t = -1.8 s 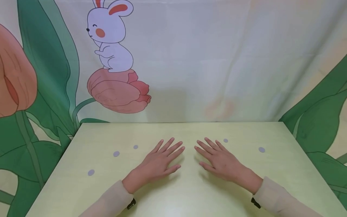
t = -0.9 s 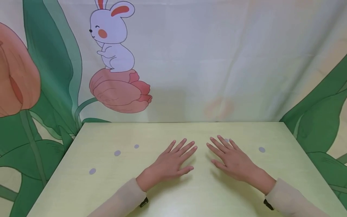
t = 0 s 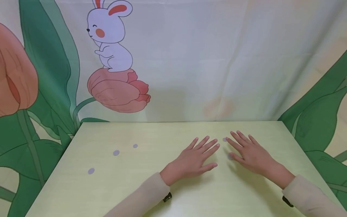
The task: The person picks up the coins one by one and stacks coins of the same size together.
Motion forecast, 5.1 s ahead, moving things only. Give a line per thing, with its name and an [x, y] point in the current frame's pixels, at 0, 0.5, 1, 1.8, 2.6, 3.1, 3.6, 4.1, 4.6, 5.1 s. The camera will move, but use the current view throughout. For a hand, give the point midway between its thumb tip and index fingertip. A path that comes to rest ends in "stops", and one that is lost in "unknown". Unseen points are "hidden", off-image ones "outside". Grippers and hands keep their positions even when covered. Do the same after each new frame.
left hand: [209, 149] [218, 149] [223, 148] [229, 147] [238, 145] [244, 147] stops
right hand: [218, 143] [225, 142] [230, 142] [247, 145] [249, 148] [249, 149] [247, 149] stops

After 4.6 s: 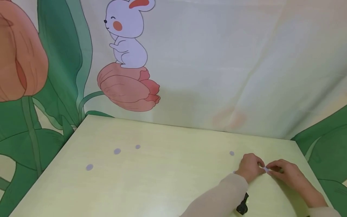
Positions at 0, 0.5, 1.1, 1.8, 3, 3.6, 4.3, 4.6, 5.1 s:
large silver coin: [266, 169] [267, 170] [265, 171] [264, 171] [261, 173] [260, 174] [259, 174] stops
left hand: [251, 163] [250, 163] [250, 164] [249, 163] [246, 165] [244, 165] stops
right hand: [253, 164] [253, 163] [252, 164] [252, 165] [249, 166] stops

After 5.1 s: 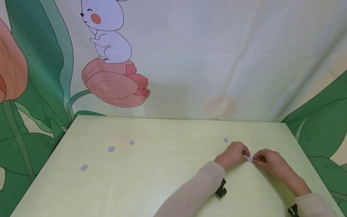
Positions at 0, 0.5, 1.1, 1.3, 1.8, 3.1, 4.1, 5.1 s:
large silver coin: [250, 159] [250, 159] [250, 160] [250, 160] [250, 162] [250, 166] [238, 165] [215, 164]
left hand: [236, 152] [236, 152] [235, 153] [236, 153] [235, 156] [233, 160] [222, 160] [205, 157]
right hand: [240, 155] [240, 156] [239, 156] [240, 155] [240, 157] [238, 161] [229, 161] [209, 159]

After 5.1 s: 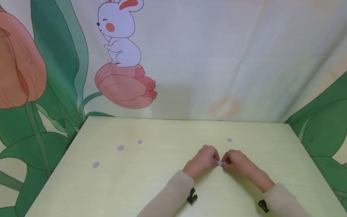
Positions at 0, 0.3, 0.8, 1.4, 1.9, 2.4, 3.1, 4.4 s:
large silver coin: [220, 163] [216, 162] [215, 161] [208, 157] [205, 155] [201, 152] [195, 148] [184, 146]
left hand: [209, 156] [204, 155] [204, 155] [198, 152] [196, 151] [192, 148] [187, 145] [177, 142]
right hand: [214, 157] [211, 156] [210, 156] [203, 153] [201, 152] [197, 148] [191, 145] [181, 142]

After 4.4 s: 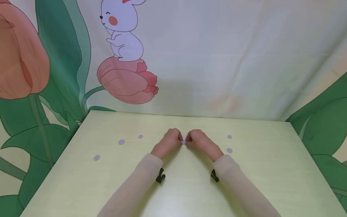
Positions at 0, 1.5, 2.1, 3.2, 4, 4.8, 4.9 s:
left hand: [177, 139] [174, 138] [174, 137] [135, 136] [122, 135] [122, 139] [123, 138]

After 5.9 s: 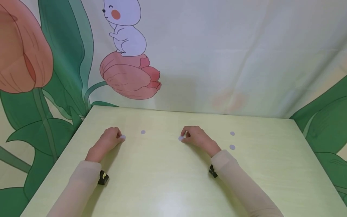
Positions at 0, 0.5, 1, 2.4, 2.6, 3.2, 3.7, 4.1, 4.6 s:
large silver coin: [123, 137] [123, 137] [127, 138] [155, 138] [158, 138] [165, 136] [170, 135] [173, 136] [175, 136]
left hand: [125, 135] [125, 135] [129, 136] [154, 136] [156, 135] [163, 134] [167, 133] [169, 134] [171, 133]

